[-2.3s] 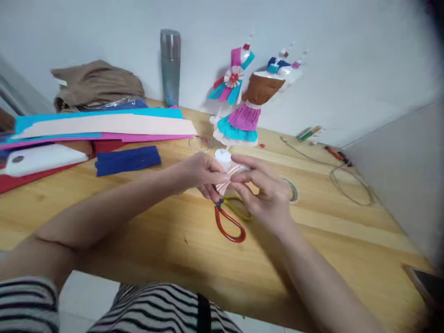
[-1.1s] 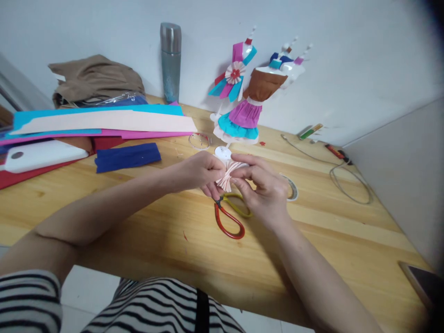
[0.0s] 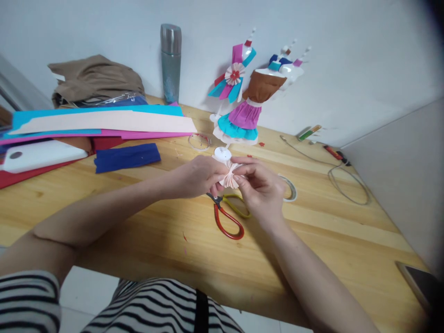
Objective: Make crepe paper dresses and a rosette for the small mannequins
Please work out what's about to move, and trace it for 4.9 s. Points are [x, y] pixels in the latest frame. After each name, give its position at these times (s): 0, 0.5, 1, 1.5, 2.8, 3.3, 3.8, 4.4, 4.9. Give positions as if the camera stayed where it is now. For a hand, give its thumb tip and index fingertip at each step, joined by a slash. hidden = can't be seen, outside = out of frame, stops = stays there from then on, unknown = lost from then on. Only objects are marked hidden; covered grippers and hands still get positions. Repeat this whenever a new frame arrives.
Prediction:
left hand: [219, 176]/[214, 189] [221, 185]/[215, 189] [219, 183]/[219, 193] [221, 187]/[224, 191] [219, 180]/[221, 189] [223, 181]/[227, 188] [223, 184]/[219, 191] [218, 180]/[220, 187] [220, 165]/[228, 159]
right hand: [234, 174]/[232, 180] [230, 175]/[232, 178] [232, 175]/[232, 178] [232, 175]/[233, 178] [230, 174]/[231, 178] [232, 174]/[233, 177] [229, 174]/[232, 177] [235, 177]/[227, 164] [236, 180]/[235, 178]

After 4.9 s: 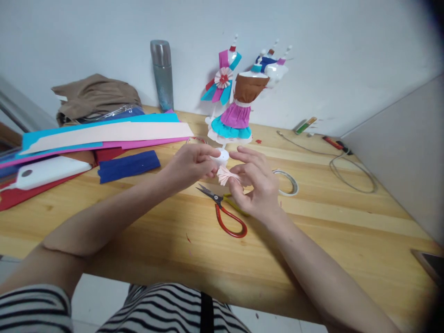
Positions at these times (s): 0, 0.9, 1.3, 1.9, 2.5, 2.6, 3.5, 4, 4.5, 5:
left hand: [215, 165]/[223, 160] [224, 177]/[228, 170] [218, 167]/[222, 171] [224, 173]/[220, 174] [229, 193]/[229, 172] [226, 188]/[227, 175] [213, 180]/[217, 177] [210, 179]/[212, 179] [215, 177]/[211, 180] [213, 176]/[209, 180]
right hand: [231, 179]/[230, 177] [230, 177]/[231, 180] [232, 177]/[230, 179] [229, 178]/[229, 181] [229, 178]/[229, 179] [229, 179]/[227, 179] [223, 183]/[222, 183] [221, 181]/[223, 180] [228, 178]/[229, 181] [225, 180]/[222, 176]

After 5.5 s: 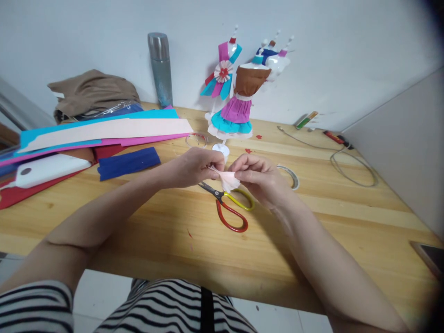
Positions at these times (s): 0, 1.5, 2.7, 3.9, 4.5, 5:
pale pink pleated crepe paper: [227, 178] [225, 171] [224, 164] [229, 166] [227, 170] [225, 172]
left hand: [214, 174]/[213, 176] [212, 171]/[211, 170] [211, 161]/[209, 164] [216, 168]/[214, 169] [220, 177]/[218, 174] [225, 184]/[219, 179]
right hand: [232, 176]/[235, 173] [231, 170]/[230, 171] [230, 167]/[232, 163] [219, 175]/[228, 156] [226, 172]/[228, 170] [230, 171]/[233, 171]

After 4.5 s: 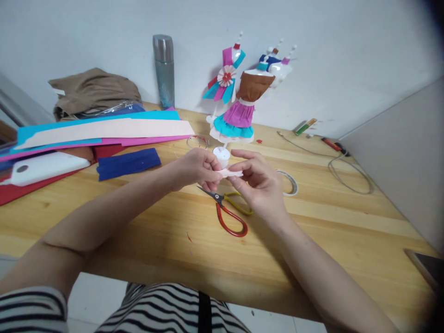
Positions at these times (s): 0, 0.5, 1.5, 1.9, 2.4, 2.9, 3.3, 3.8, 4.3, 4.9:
pale pink pleated crepe paper: [229, 174] [228, 176] [231, 173] [233, 176] [231, 176] [232, 175] [232, 176] [233, 177] [222, 170] [210, 166]
left hand: [222, 181]/[219, 178] [227, 188]/[221, 182] [226, 188]/[221, 182] [234, 190]/[220, 183] [229, 188]/[227, 180] [225, 176]/[218, 184] [222, 176]/[212, 186] [226, 177]/[216, 187] [217, 174]/[212, 183] [208, 172]/[203, 181]
right hand: [228, 175]/[230, 174] [233, 175]/[235, 175] [229, 176]/[231, 160] [230, 181]/[230, 164] [233, 179]/[229, 167] [229, 181]/[227, 167] [229, 180]/[225, 171] [228, 180]/[225, 177] [239, 219]/[221, 194] unknown

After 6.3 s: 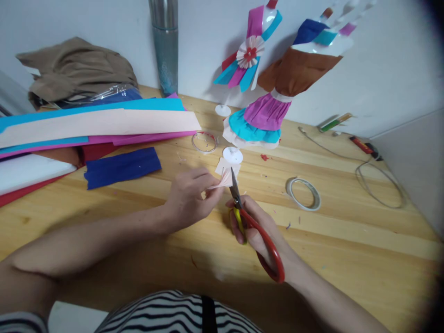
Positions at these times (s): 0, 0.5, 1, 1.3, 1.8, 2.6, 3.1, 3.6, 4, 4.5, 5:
pale pink pleated crepe paper: [223, 180] [225, 181] [225, 182] [224, 181] [223, 176] [224, 180] [223, 182] [222, 183] [222, 184] [225, 185] [228, 194]
scissors with red and yellow handles: [243, 216] [244, 215] [246, 218] [247, 218] [251, 220] [247, 221] [244, 219] [244, 220] [248, 221] [252, 223] [251, 224]
left hand: [217, 184]/[213, 196] [217, 185]/[211, 196] [219, 185]/[213, 196] [217, 182]/[214, 192] [214, 177]/[216, 182] [215, 183]/[208, 193] [213, 184]/[208, 191] [211, 183]/[208, 191] [213, 183]/[207, 191] [215, 183]/[208, 192] [218, 192]/[214, 197]
right hand: [248, 230]/[227, 211] [245, 230]/[230, 213] [234, 221]/[231, 217] [232, 221]/[234, 221] [241, 223]/[237, 221] [243, 227]/[226, 215] [236, 225]/[225, 217] [233, 225]/[226, 222] [235, 223]/[231, 227] [255, 226]/[231, 223] [251, 227]/[230, 223]

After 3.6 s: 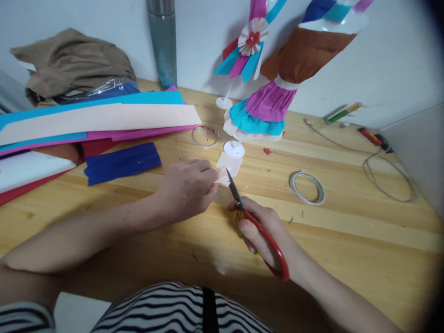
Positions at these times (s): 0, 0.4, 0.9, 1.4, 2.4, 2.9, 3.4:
pale pink pleated crepe paper: [222, 178] [222, 178] [225, 180] [228, 188] hidden hidden [223, 191]
scissors with red and yellow handles: [245, 215] [248, 215] [252, 218] [252, 219] [252, 222] [255, 224] [259, 220]
left hand: [210, 178]/[207, 186] [213, 178]/[207, 186] [214, 178]/[208, 186] [218, 186]/[214, 192] unknown
right hand: [233, 220]/[226, 216] [235, 217]/[232, 221] [255, 221]/[232, 218] [251, 222]/[230, 218] [247, 225]/[232, 221] [247, 227]/[237, 227] [252, 224]/[249, 232]

